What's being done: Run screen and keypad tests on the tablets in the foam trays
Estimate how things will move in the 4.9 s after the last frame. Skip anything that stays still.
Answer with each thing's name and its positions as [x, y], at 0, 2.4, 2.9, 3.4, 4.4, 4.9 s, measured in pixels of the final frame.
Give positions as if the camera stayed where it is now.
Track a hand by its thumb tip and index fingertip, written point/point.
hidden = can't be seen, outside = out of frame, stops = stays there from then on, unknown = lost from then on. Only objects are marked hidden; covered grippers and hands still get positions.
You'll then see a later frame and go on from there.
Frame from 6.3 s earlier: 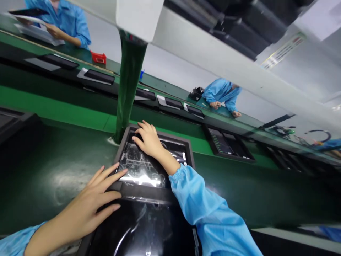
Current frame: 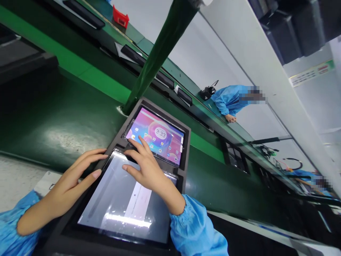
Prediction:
left hand: [97, 170]/[105, 157] [69, 228]/[90, 217] [65, 228]/[86, 209] [81, 208]/[86, 178] unknown
right hand: [122, 168]/[123, 155] [159, 225]/[156, 206] [167, 206]/[162, 189] [153, 132]/[147, 129] [159, 133]/[153, 130] [183, 146]/[192, 136]

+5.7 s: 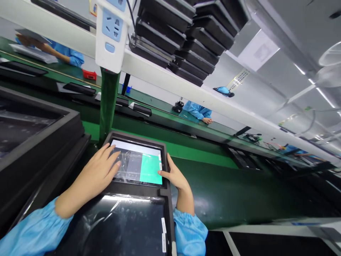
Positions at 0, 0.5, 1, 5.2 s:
left hand: [118, 162]/[119, 153] [122, 156]/[118, 151] [113, 150]/[114, 143] unknown

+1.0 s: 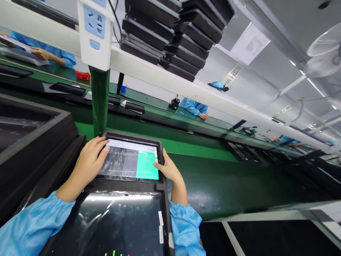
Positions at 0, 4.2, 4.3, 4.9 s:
black foam tray with two tablets: [124, 186] hidden [181, 143] [181, 143]

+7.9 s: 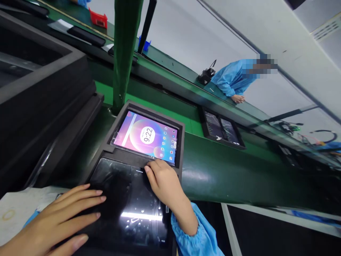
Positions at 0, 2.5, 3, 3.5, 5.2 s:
black tablet with protective film: [146, 137] [154, 137] [161, 131] [152, 138] [160, 160]
right hand: [147, 167]/[147, 171] [159, 108]/[162, 122] [171, 104]/[174, 121] [163, 104]/[162, 120] [191, 147]/[196, 135]

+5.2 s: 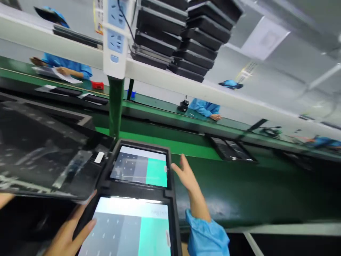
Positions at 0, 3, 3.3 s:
right hand: [172, 165]/[176, 154] [171, 171]/[171, 164] [156, 163]/[158, 151]

